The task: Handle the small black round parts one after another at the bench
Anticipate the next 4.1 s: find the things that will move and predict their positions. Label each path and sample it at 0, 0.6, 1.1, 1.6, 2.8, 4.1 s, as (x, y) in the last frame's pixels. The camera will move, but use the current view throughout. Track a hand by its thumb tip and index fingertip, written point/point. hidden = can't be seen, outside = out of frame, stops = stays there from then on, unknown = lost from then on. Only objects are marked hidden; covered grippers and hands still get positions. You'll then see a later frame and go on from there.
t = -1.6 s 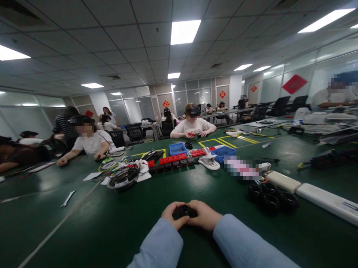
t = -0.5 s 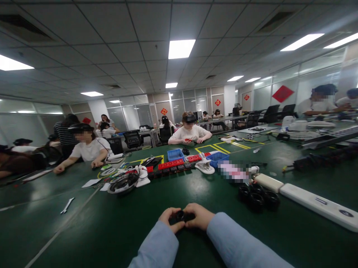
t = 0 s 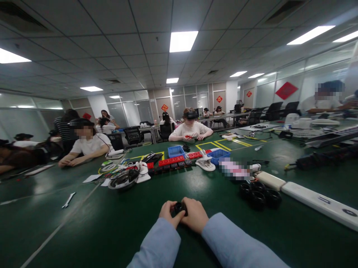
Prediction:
left hand: (182, 212)/(178, 206) (182, 218)/(180, 205) (182, 215)/(179, 208) (182, 219)/(181, 208) stops
right hand: (181, 216)/(182, 208) (185, 224)/(184, 215) (181, 224)/(180, 208) (185, 226)/(184, 215) stops

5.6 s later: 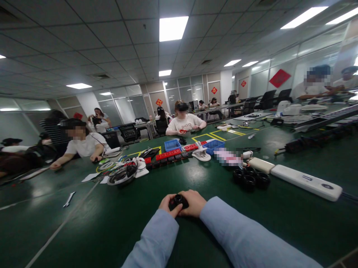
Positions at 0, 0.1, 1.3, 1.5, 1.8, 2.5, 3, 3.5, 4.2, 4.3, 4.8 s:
right hand: (180, 214)/(178, 199) (182, 213)/(178, 201) (180, 210)/(182, 204) (180, 211)/(182, 205) (179, 209)/(183, 203) (178, 211)/(179, 197) (183, 212)/(180, 203) (177, 206)/(180, 198) (182, 214)/(182, 204) (180, 212)/(182, 202) (185, 215)/(179, 202)

